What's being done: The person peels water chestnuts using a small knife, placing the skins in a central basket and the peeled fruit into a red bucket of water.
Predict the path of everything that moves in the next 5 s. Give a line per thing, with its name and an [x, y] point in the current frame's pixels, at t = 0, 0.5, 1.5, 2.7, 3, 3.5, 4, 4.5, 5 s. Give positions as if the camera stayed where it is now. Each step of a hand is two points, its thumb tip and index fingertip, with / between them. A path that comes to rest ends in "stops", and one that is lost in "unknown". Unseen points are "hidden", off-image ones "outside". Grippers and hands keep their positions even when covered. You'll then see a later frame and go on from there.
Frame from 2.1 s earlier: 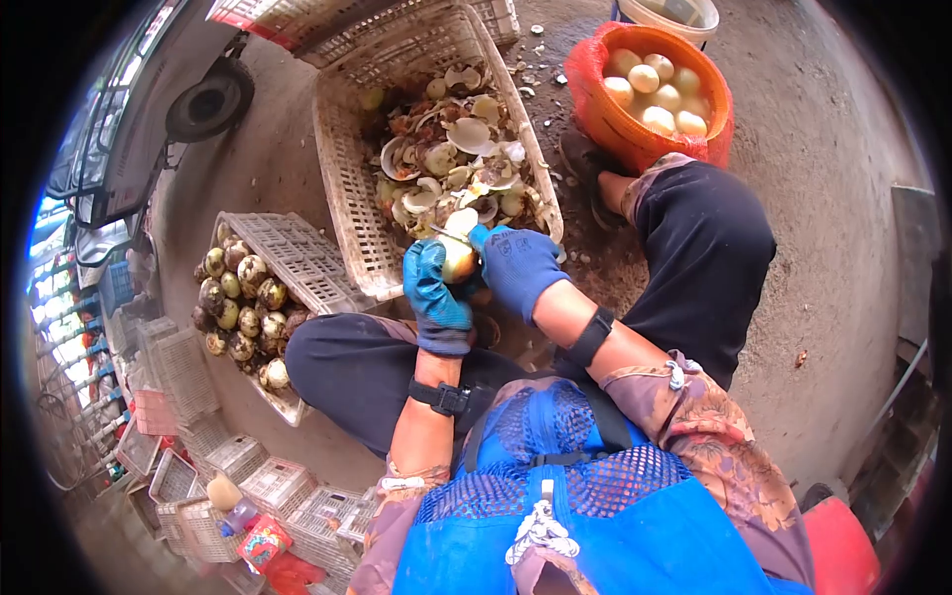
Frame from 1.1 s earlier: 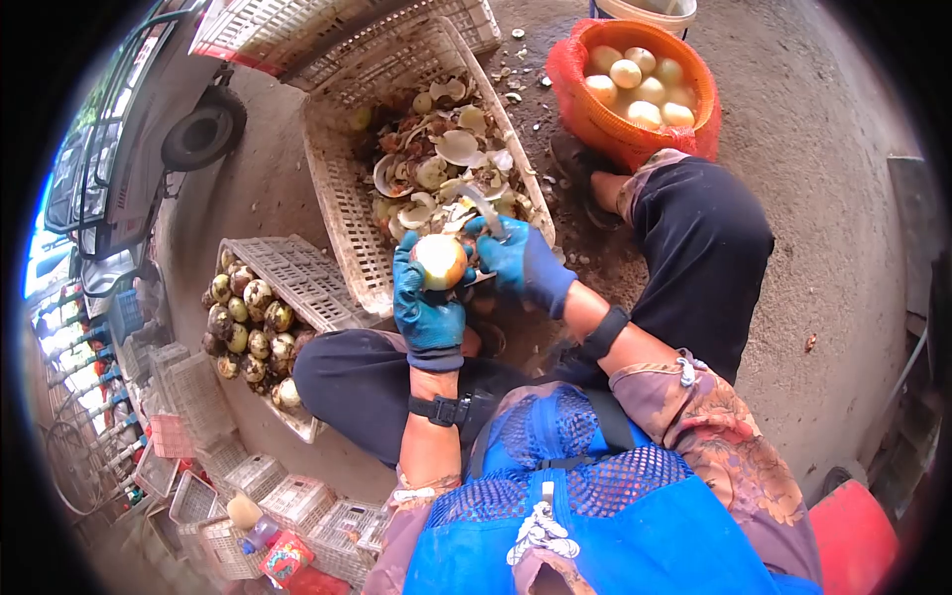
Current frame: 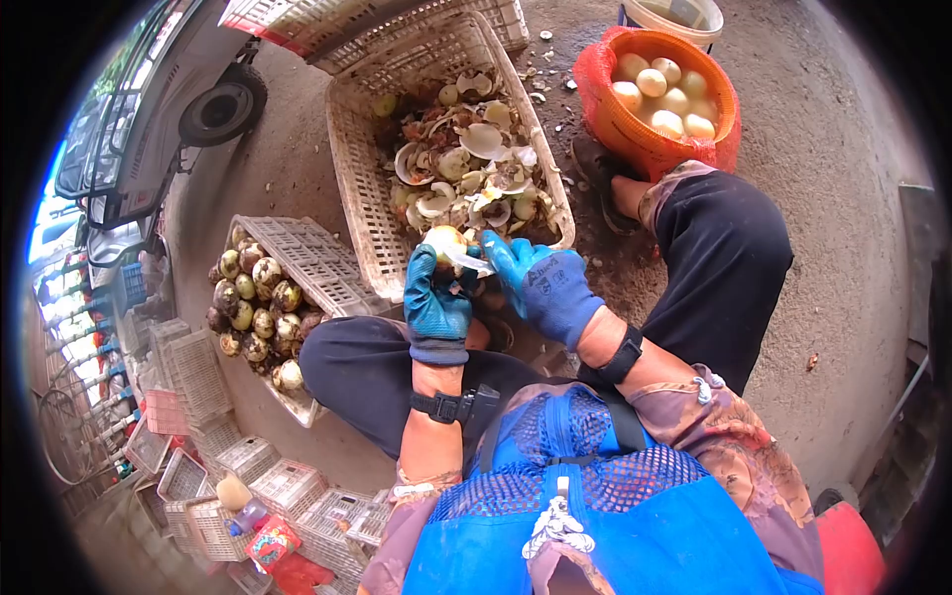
small curved knife: [473, 263] [479, 253] [491, 217] [477, 219] [485, 209] [486, 200] [464, 251] [473, 241] [496, 210]
round pale onion-like bulb: [445, 247] [456, 249] [472, 243] [465, 253] [464, 252] [460, 257] [442, 256] [450, 257] [463, 246]
left hand: [419, 256]/[431, 239] [418, 244]/[460, 232] [471, 259]/[457, 220] [476, 262]/[456, 230] [462, 266]/[453, 231] [433, 254]/[443, 238] [415, 255]/[423, 239] [431, 257]/[434, 237] [464, 260]/[445, 218]
right hand: [507, 284]/[488, 237] [496, 276]/[485, 236] [490, 262]/[484, 223] [487, 261]/[484, 236] [486, 241]/[482, 237] [482, 237]/[479, 227] [498, 277]/[477, 237] [504, 262]/[486, 226] [496, 236]/[487, 206]

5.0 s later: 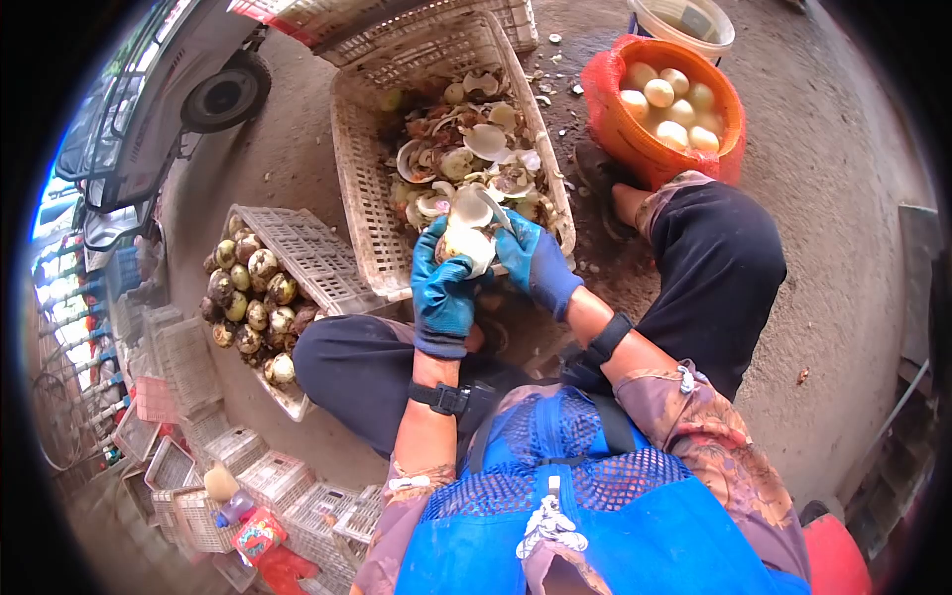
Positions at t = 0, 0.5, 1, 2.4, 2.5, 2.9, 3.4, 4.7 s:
small curved knife: [498, 213] [473, 241] [481, 225] [495, 204] [511, 202] [514, 200] [473, 249] [523, 193]
round pale onion-like bulb: [464, 248] [441, 246] [453, 248] [456, 251] [455, 251] [460, 262] [452, 264] [467, 266]
left hand: [465, 263]/[447, 220] [432, 252]/[419, 226] [461, 257]/[432, 213] [452, 264]/[447, 231] [454, 265]/[448, 229] [456, 274]/[455, 233] [453, 273]/[453, 246] [478, 293]/[445, 228]
right hand: [497, 239]/[489, 209] [496, 258]/[484, 233] [485, 254]/[469, 232] [509, 236]/[506, 225] [498, 228]/[489, 223] [502, 228]/[499, 217] [501, 268]/[477, 242] [495, 227]/[489, 222]

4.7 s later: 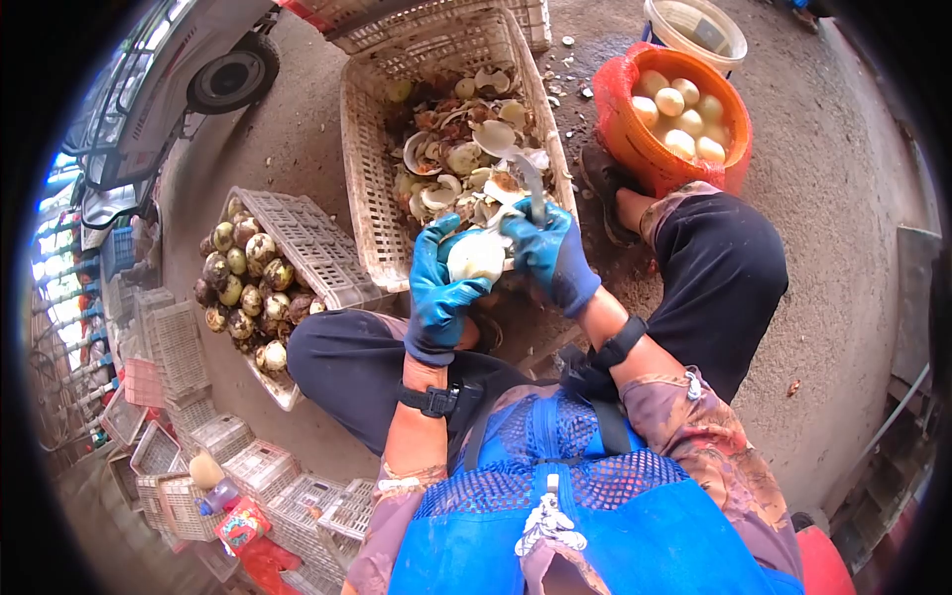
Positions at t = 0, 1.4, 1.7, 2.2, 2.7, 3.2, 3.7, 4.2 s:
small curved knife: [534, 190] [501, 220] [572, 199] [743, 195] [594, 178] [482, 268] [499, 280] [490, 268]
round pale onion-like bulb: [474, 259] [468, 255] [481, 244] [681, 102] hidden hidden hidden hidden
round mottled onion-like bulb: [272, 356] [272, 356] [272, 356] [272, 356] [272, 356] [272, 356] [276, 349] [254, 365]
left hand: [485, 286]/[454, 219] [436, 248]/[472, 236] [455, 232]/[483, 216] [649, 89]/[657, 99] [251, 149]/[297, 114] [270, 407]/[277, 413] [290, 349]/[265, 342] [252, 374]/[250, 355]
right hand: [504, 222]/[498, 217] [488, 245]/[480, 222] [545, 212]/[542, 216] [708, 188]/[708, 167] [583, 209]/[581, 191] [505, 308]/[489, 269] [501, 302]/[497, 283] [494, 298]/[491, 283]

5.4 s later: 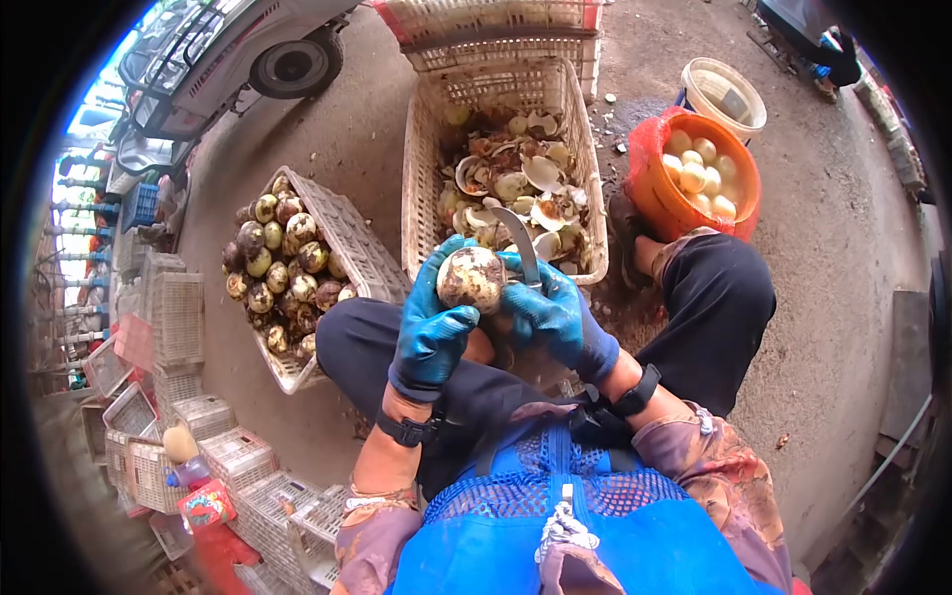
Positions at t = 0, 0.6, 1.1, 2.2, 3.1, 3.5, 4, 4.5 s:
small curved knife: [522, 244] [530, 245] [544, 232] [509, 250] [511, 241] [493, 294] [488, 297] [500, 292]
left hand: [473, 318]/[460, 241] [461, 297]/[473, 250] [425, 269]/[466, 257] [455, 276]/[469, 254] [464, 273]/[480, 256] [424, 265]/[465, 258] [426, 265]/[455, 264] [438, 267]/[453, 261]
right hand: [510, 287]/[493, 266] [510, 287]/[500, 260] [520, 277]/[514, 253] [499, 285]/[496, 257] [506, 289]/[499, 249] [509, 311]/[504, 279] [523, 312]/[509, 284] [540, 320]/[527, 289]

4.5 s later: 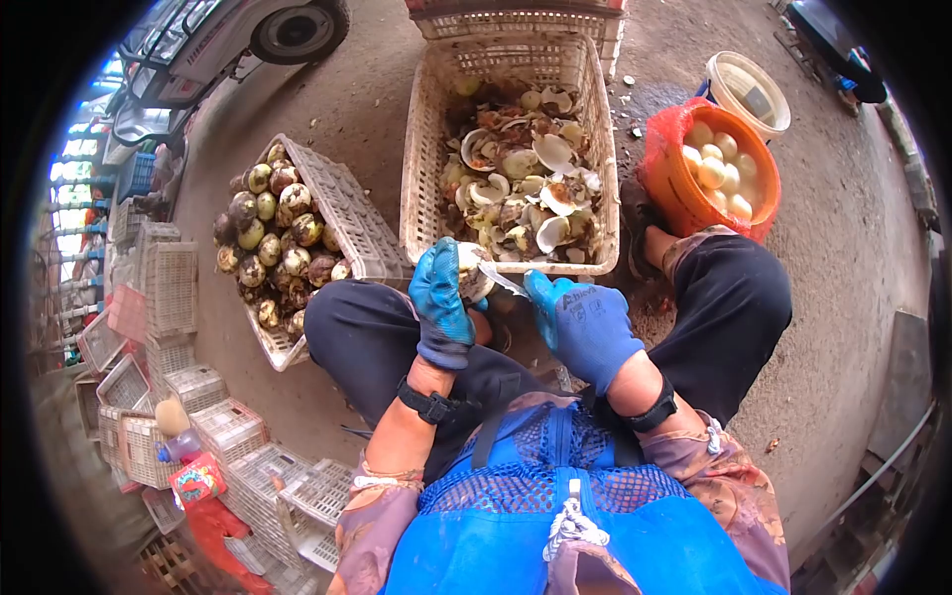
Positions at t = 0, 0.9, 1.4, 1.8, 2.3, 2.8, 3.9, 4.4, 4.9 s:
small curved knife: [504, 281] [508, 263] [552, 218] [548, 210] [598, 193] [579, 221] [510, 270] [524, 249] [525, 266]
round mottled onion-like bulb: [470, 271] [480, 266] [501, 250] [514, 270] [528, 268] [518, 234] [496, 256] stops
left hand: [439, 251]/[455, 244] [447, 237]/[468, 239] [473, 242]/[490, 219] [516, 264]/[509, 231] [515, 281]/[520, 225] [517, 260]/[501, 199] [497, 268]/[495, 223] [506, 266]/[499, 228] [507, 266]/[502, 226]
right hand: [546, 314]/[534, 280] [516, 290]/[519, 256] [546, 240]/[530, 246] [540, 241]/[531, 248] [577, 212]/[568, 222] [552, 248]/[538, 227] [538, 286]/[530, 254] [534, 270]/[533, 253] [543, 289]/[540, 265]

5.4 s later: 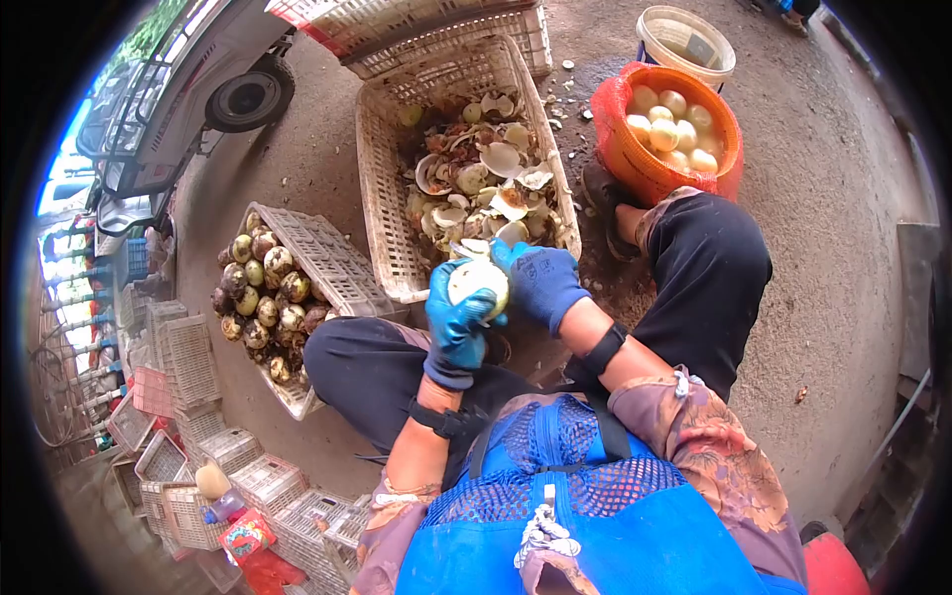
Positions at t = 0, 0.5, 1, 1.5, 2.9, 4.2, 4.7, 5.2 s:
small curved knife: [487, 284] [495, 285] [491, 277] [510, 251] [499, 280] [522, 220] [517, 231] [523, 217]
round mottled onion-like bulb: [478, 289] [449, 275] [453, 275] [449, 276] [467, 285] [493, 273] [487, 264] [485, 260]
left hand: [484, 298]/[473, 262] [441, 282]/[446, 249] [444, 278]/[444, 251] [435, 278]/[445, 250] [457, 296]/[465, 259] [512, 288]/[486, 249] [484, 269]/[477, 232] [500, 262]/[462, 229]
right hand: [506, 282]/[503, 257] [517, 299]/[500, 280] [525, 283]/[513, 266] [523, 264]/[512, 249] [515, 288]/[503, 270] [508, 251]/[500, 244] [499, 259]/[490, 240] [510, 247]/[502, 235]

